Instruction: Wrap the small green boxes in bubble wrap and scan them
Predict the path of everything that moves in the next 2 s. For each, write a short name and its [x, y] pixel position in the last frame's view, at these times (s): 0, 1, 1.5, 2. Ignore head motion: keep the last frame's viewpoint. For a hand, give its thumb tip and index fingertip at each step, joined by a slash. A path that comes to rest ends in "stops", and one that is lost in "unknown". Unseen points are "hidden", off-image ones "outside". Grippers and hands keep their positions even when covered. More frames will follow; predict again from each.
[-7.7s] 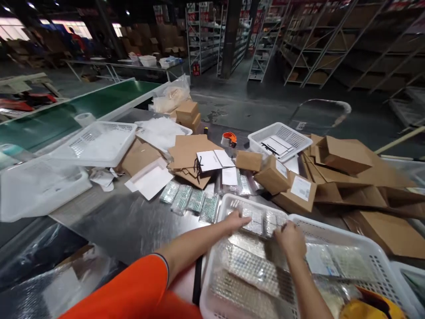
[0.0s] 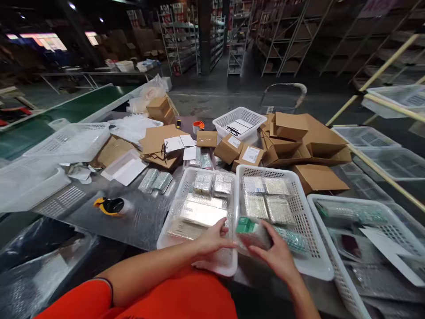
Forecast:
bubble-wrapped green box pack: [149, 181] [149, 172] [152, 168] [155, 163]
bubble-wrapped green box pack: [162, 183] [162, 183] [163, 181] [188, 166]
bubble-wrapped green box pack: [254, 232] [188, 183] [188, 183] hidden
left hand: [239, 246]/[234, 223] [153, 175]/[150, 175] unknown

